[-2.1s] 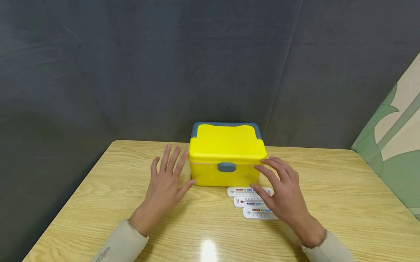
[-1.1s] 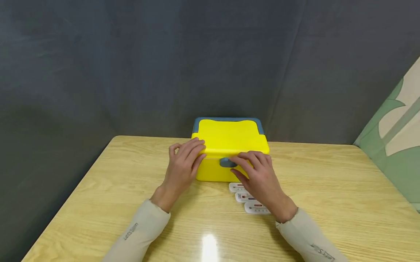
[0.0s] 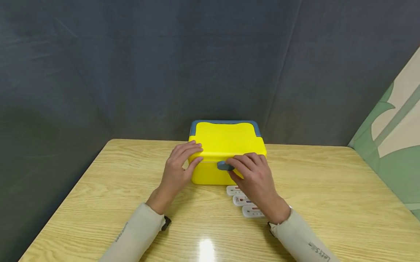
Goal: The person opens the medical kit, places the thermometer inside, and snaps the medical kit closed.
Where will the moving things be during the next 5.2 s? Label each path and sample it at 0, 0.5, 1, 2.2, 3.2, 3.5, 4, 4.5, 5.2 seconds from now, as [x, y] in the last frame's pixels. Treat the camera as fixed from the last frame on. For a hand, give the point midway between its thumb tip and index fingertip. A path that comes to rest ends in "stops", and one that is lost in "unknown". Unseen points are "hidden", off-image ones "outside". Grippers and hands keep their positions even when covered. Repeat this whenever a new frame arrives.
right hand: [232, 168] [233, 168] [232, 169] [233, 170] [236, 170] [234, 171] [235, 177] [235, 181] [243, 174]

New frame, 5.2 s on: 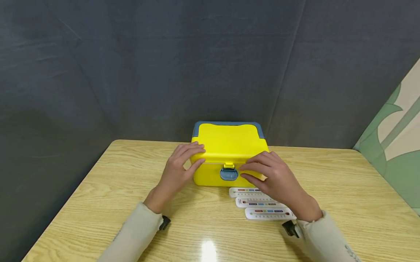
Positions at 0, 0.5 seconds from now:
right hand: [246, 175] [267, 161]

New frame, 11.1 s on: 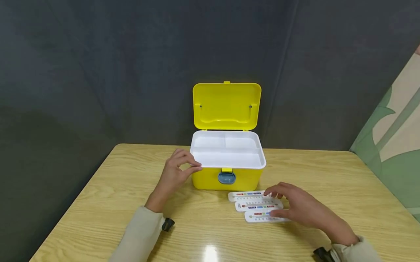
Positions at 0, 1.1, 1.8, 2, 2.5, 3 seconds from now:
white flat thermometer: [268, 216] [267, 217] [265, 217] [265, 217] [263, 215] [262, 208]
right hand: [271, 206] [278, 220] [275, 219] [275, 219] [274, 217] [274, 211]

